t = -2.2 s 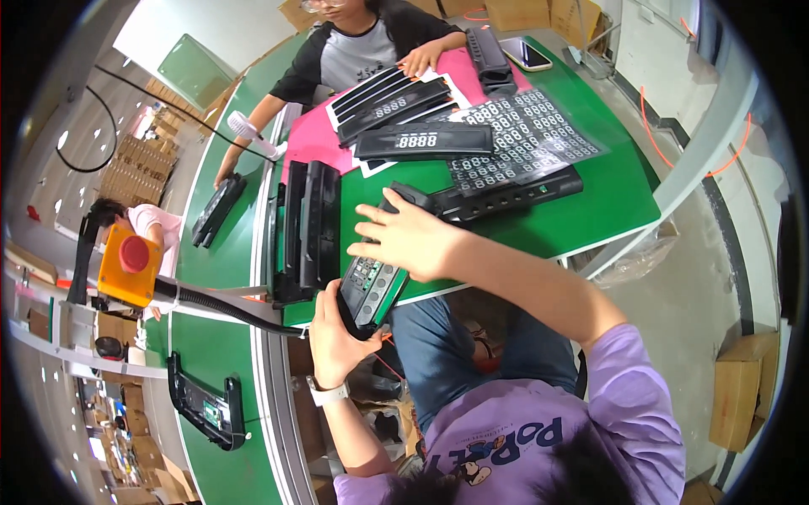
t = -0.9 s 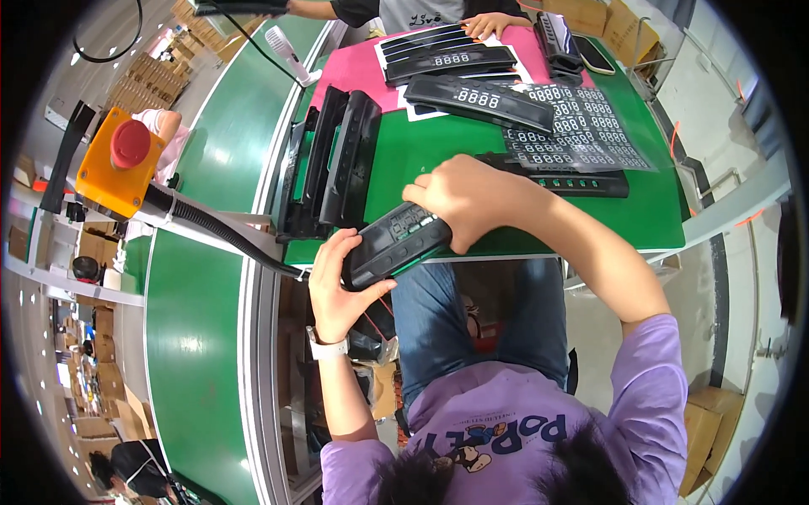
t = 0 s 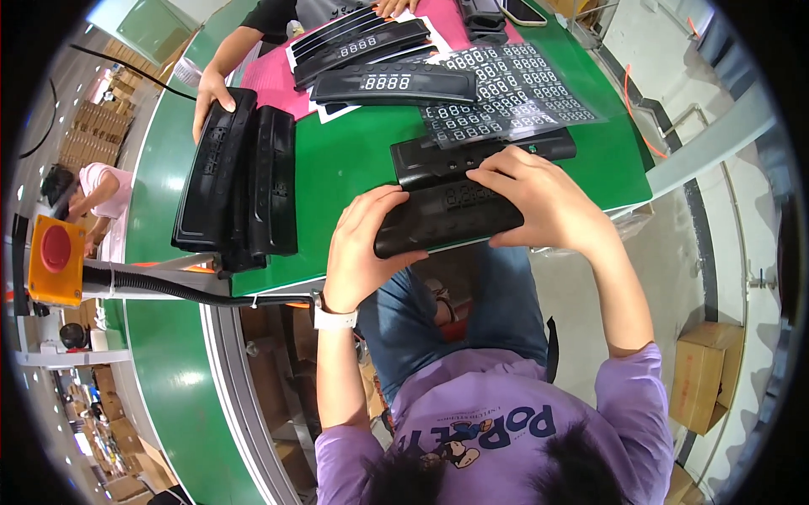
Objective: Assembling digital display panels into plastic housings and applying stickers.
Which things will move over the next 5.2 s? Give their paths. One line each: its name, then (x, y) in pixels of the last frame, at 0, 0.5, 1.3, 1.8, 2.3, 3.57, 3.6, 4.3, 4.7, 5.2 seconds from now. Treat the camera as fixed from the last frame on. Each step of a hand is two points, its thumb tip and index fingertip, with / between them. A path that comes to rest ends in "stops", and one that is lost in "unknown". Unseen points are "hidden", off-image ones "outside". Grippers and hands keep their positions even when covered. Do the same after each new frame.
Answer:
black plastic display housing: (451, 213) (474, 131) (482, 325) (459, 214) (451, 215) (465, 208) (465, 208) (478, 205) stops
clear sticker backing sheet: hidden hidden hidden hidden hidden (495, 116) (495, 118) (474, 187) (493, 225) (491, 237)
black 8888 display sticker: hidden hidden hidden hidden hidden hidden hidden (486, 207) (511, 249) (517, 270)
black 8888 display sticker: hidden hidden hidden hidden hidden hidden hidden (477, 173) (498, 227) (497, 248)
black 8888 display sticker: hidden hidden hidden hidden hidden hidden hidden (449, 116) (460, 183) (450, 203)
black 8888 display sticker: hidden hidden hidden hidden hidden hidden hidden (460, 145) (470, 203) (464, 223)
left hand: (417, 255)/(406, 195) (424, 258)/(361, 204) (423, 335)/(453, 305) (413, 262)/(379, 189) (407, 255)/(382, 200) (401, 257)/(382, 204) (401, 257)/(381, 204) (442, 204)/(461, 222) (535, 302)/(531, 299) (530, 296)/(529, 300)
right hand: (505, 235)/(478, 172) (512, 205)/(528, 105) (540, 336)/(529, 267) (524, 225)/(499, 166) (522, 231)/(491, 179) (543, 128)/(538, 121) (545, 127)/(541, 123) (499, 304)/(515, 258) (506, 318)/(524, 247) (540, 280)/(520, 276)

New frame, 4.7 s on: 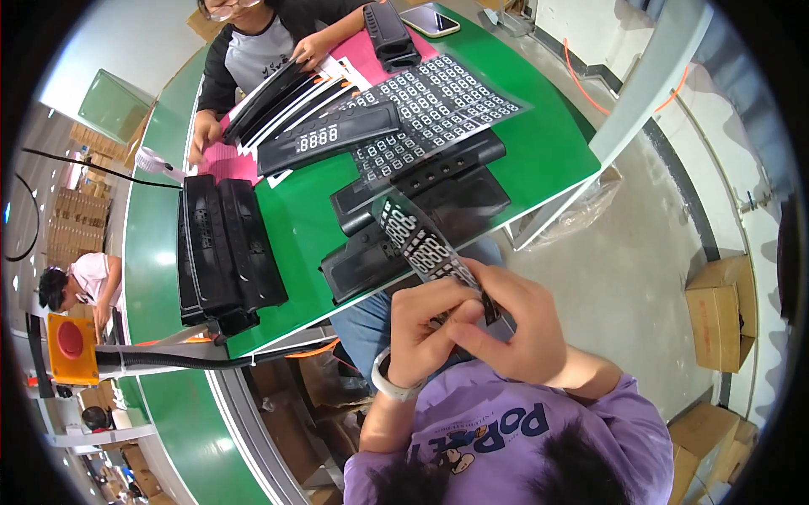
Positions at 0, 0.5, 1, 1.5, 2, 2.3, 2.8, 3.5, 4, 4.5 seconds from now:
black plastic display housing: (423, 230) (423, 230) (423, 230) (423, 230) (423, 230) (423, 230) (423, 230) (398, 247) (407, 247) (407, 247)
clear sticker backing sheet: (427, 250) (431, 261) (317, 231) (322, 221) stops
black 8888 display sticker: (445, 269) (460, 286) (606, 181) (523, 234) (476, 286) (460, 312) (441, 336) (417, 232) (422, 249) (419, 250)
black 8888 display sticker: (427, 252) (436, 271) (600, 211) (527, 249) (369, 293) (382, 260) (387, 300) (355, 309) (368, 347) (367, 345)
black 8888 display sticker: (394, 217) (393, 238) (243, 211) (250, 198) stops
black 8888 display sticker: (408, 234) (409, 253) (250, 226) (262, 211) stops
left hand: (480, 313)/(479, 310) (478, 307)/(482, 310) (249, 252)/(268, 257) (258, 252)/(240, 249) (364, 300)/(374, 306) (430, 304)/(404, 269) (429, 340)/(407, 317) (396, 287)/(380, 269) (405, 286)/(386, 279) (407, 287)/(387, 280)
right hand: (453, 334)/(458, 264) (481, 290)/(466, 291) (641, 181)/(619, 175) (537, 235)/(542, 217) (455, 319)/(472, 318) (449, 336)/(461, 343) (453, 331)/(452, 306) (441, 209)/(445, 209) (446, 226)/(447, 221) (444, 228)/(447, 222)

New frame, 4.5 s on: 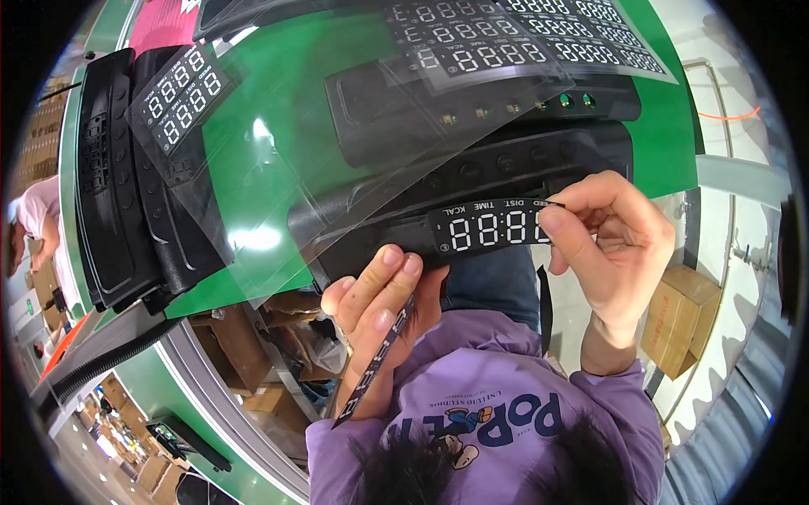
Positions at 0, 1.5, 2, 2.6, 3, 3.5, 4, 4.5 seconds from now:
black plastic display housing: (461, 206) (478, 201) (479, 208) (485, 197) (474, 197) (484, 192) hidden hidden
black 8888 display sticker: (490, 227) (480, 225) (476, 227) (489, 200) (485, 200) (493, 190) hidden hidden
black 8888 display sticker: (375, 361) (389, 347) (382, 344) (313, 333) (331, 270) (294, 238) (261, 224) (267, 222)
left hand: (438, 259)/(419, 259) (421, 265)/(441, 246) (422, 263)/(429, 247) (395, 264)/(367, 232) (390, 259)/(343, 228) (386, 254)/(326, 228) (361, 222)/(321, 214) (377, 229)/(334, 211)
right hand: (545, 208)/(554, 202) (537, 200)/(546, 209) (526, 201)/(549, 204) (581, 173)/(618, 161) (571, 216)/(595, 182) (587, 205)/(614, 173) (585, 147)/(613, 128) (553, 243)/(551, 203)

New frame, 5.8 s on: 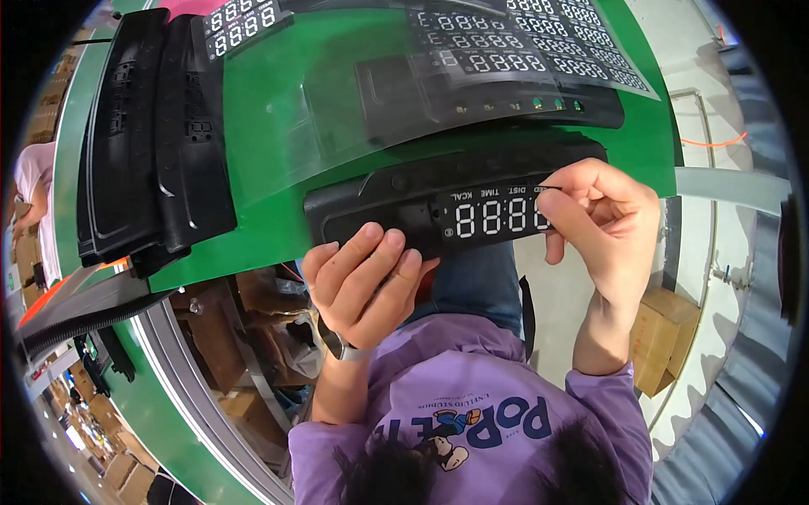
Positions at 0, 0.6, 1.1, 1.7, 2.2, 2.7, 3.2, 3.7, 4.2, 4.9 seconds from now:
black plastic display housing with green circuit board: (453, 197) (449, 202) (449, 201) (448, 197) (453, 199) (464, 197) (479, 192) (486, 197) (505, 234) outside
clear sticker backing sheet: (348, 82) (348, 82) (348, 82) (348, 82) (348, 82) (348, 82) (348, 82) (348, 82) (348, 82) (312, 137)
black 8888 display sticker: (496, 215) (476, 205) (475, 201) (471, 201) (466, 203) (479, 208) (493, 204) (478, 189) (517, 270) outside
black 8888 display sticker: (236, 11) (236, 11) (236, 11) (236, 11) (236, 11) (236, 11) (236, 11) (236, 11) (236, 11) (252, 93)
black 8888 display sticker: (244, 33) (244, 33) (244, 33) (244, 33) (244, 33) (244, 33) (244, 33) (244, 33) (244, 33) (267, 123)
left hand: (424, 256)/(418, 258) (424, 261)/(415, 270) (426, 265)/(424, 267) (405, 263)/(437, 256) (402, 269)/(430, 261) (403, 263)/(426, 255) (413, 252)/(424, 237) (411, 233)/(398, 187) (412, 238)/(406, 172) (289, 249)/(283, 249)
right hand: (543, 197)/(546, 190) (528, 202)/(532, 199) (525, 203)/(529, 199) (518, 202)/(523, 200) (511, 206)/(520, 207) (510, 192)/(554, 158) (567, 193)/(601, 186) (560, 231)/(578, 179) (570, 253)/(573, 197) (558, 7)/outside

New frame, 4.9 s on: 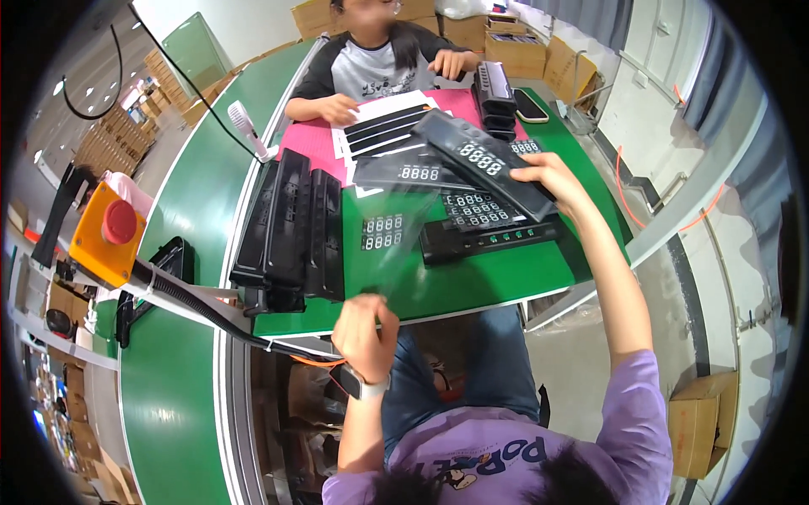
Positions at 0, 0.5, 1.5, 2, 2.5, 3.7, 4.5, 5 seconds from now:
black plastic display housing with green circuit board: (484, 163) (446, 164) (423, 178) stops
clear sticker backing sheet: (404, 246) (424, 312) (438, 320) (442, 362) (453, 372) (472, 410) (455, 403) (565, 356)
black 8888 display sticker: (480, 158) (446, 161) (429, 176) stops
black 8888 display sticker: (382, 223) (377, 266) (392, 307) (434, 354) (465, 349) (466, 350) (448, 371) (382, 321)
black 8888 display sticker: (382, 240) (378, 288) (400, 329) (439, 364) (468, 369) (439, 375) (416, 382) (365, 356)
left hand: (380, 304)/(379, 301) (391, 377)/(390, 368) (370, 334)/(381, 339) (456, 380)/(459, 370) (456, 381)/(459, 377) (455, 368)/(475, 375) (414, 380)/(438, 379) (380, 344)/(390, 326)
right hand: (514, 175)/(507, 168) (476, 162)/(465, 147) (486, 347)/(468, 313) (446, 387)/(452, 355) (482, 350)/(496, 370) (481, 382)/(476, 363) (472, 380)/(457, 362) (588, 363)/(581, 356)

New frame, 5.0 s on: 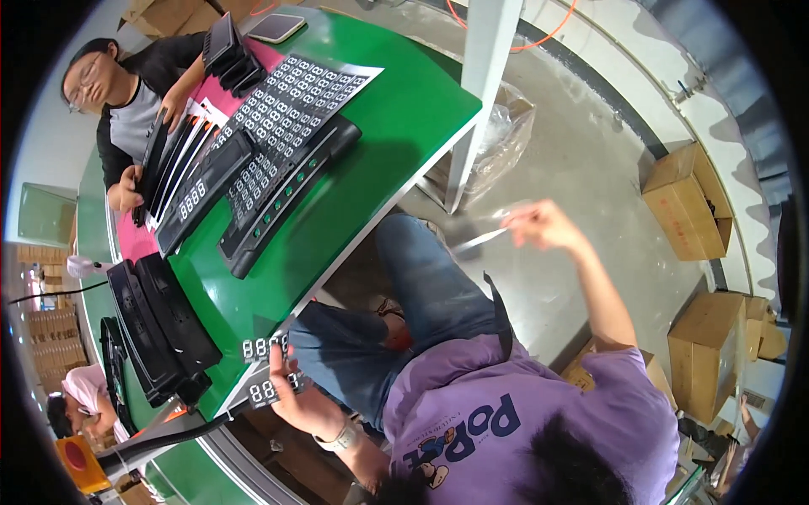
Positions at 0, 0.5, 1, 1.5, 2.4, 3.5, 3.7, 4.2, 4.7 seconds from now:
clear sticker backing sheet: (483, 236) (498, 134) (509, 157) (508, 118) hidden hidden hidden hidden hidden
black 8888 display sticker: (267, 346) (323, 335) (341, 325) (350, 318) (362, 316) (346, 350) (333, 356) (345, 346) (316, 348)
black 8888 display sticker: (274, 389) (315, 374) (327, 360) (336, 352) (347, 353) (338, 371) (329, 380) (336, 375) (309, 382)
black plastic display housing: (180, 311) (180, 311) (180, 311) (180, 311) (180, 311) (158, 321) (137, 340) (278, 257) (295, 261)
left hand: (269, 376)/(274, 347) (311, 368)/(323, 340) (321, 353)/(337, 331) (333, 345)/(345, 324) (343, 344)/(367, 321) (335, 365)/(353, 349) (324, 373)/(342, 354) (333, 366)/(352, 350) (305, 374)/(322, 353)
right hand: (516, 228)/(503, 225) (527, 131)/(531, 133) (533, 160)/(530, 158) (527, 90)/(518, 74) (407, 266)/(366, 259) (148, 293)/(130, 321) (132, 308)/(102, 331) (276, 292)/(243, 284) (278, 276)/(234, 272)

